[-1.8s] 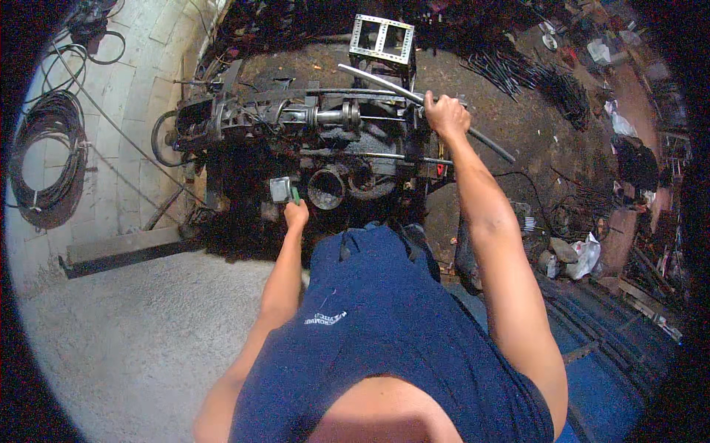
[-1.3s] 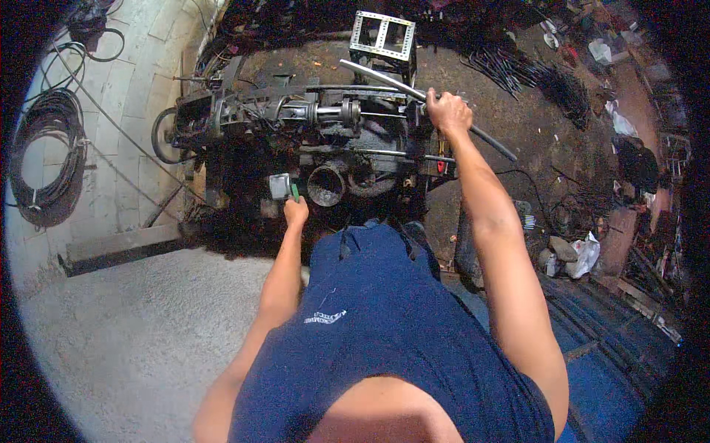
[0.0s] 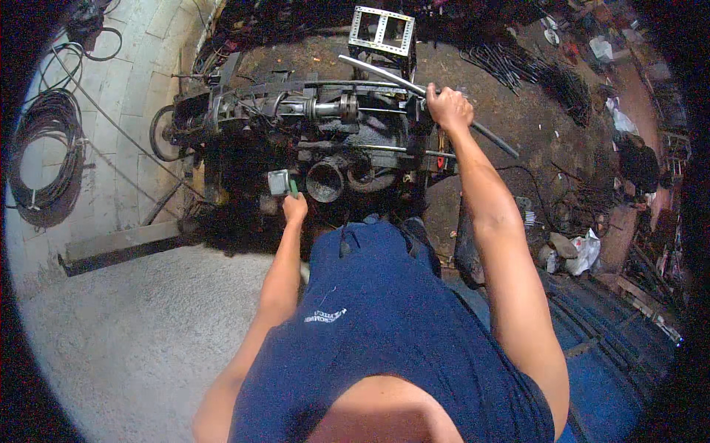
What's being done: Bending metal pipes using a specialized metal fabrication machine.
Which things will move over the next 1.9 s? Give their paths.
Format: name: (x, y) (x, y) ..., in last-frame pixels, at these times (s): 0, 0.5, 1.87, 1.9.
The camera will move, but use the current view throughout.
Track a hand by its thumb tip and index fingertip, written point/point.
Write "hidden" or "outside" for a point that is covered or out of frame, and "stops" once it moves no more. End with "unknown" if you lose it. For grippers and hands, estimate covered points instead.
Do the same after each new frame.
long metal pipe: (434, 97) (433, 97) (446, 103) (450, 103)
left hand: (299, 192)/(297, 196) (299, 192)/(294, 195) (297, 224)/(281, 222) (292, 226)/(276, 223)
right hand: (432, 85)/(444, 98) (432, 85)/(444, 99) (436, 109)/(454, 107) (439, 109)/(456, 108)

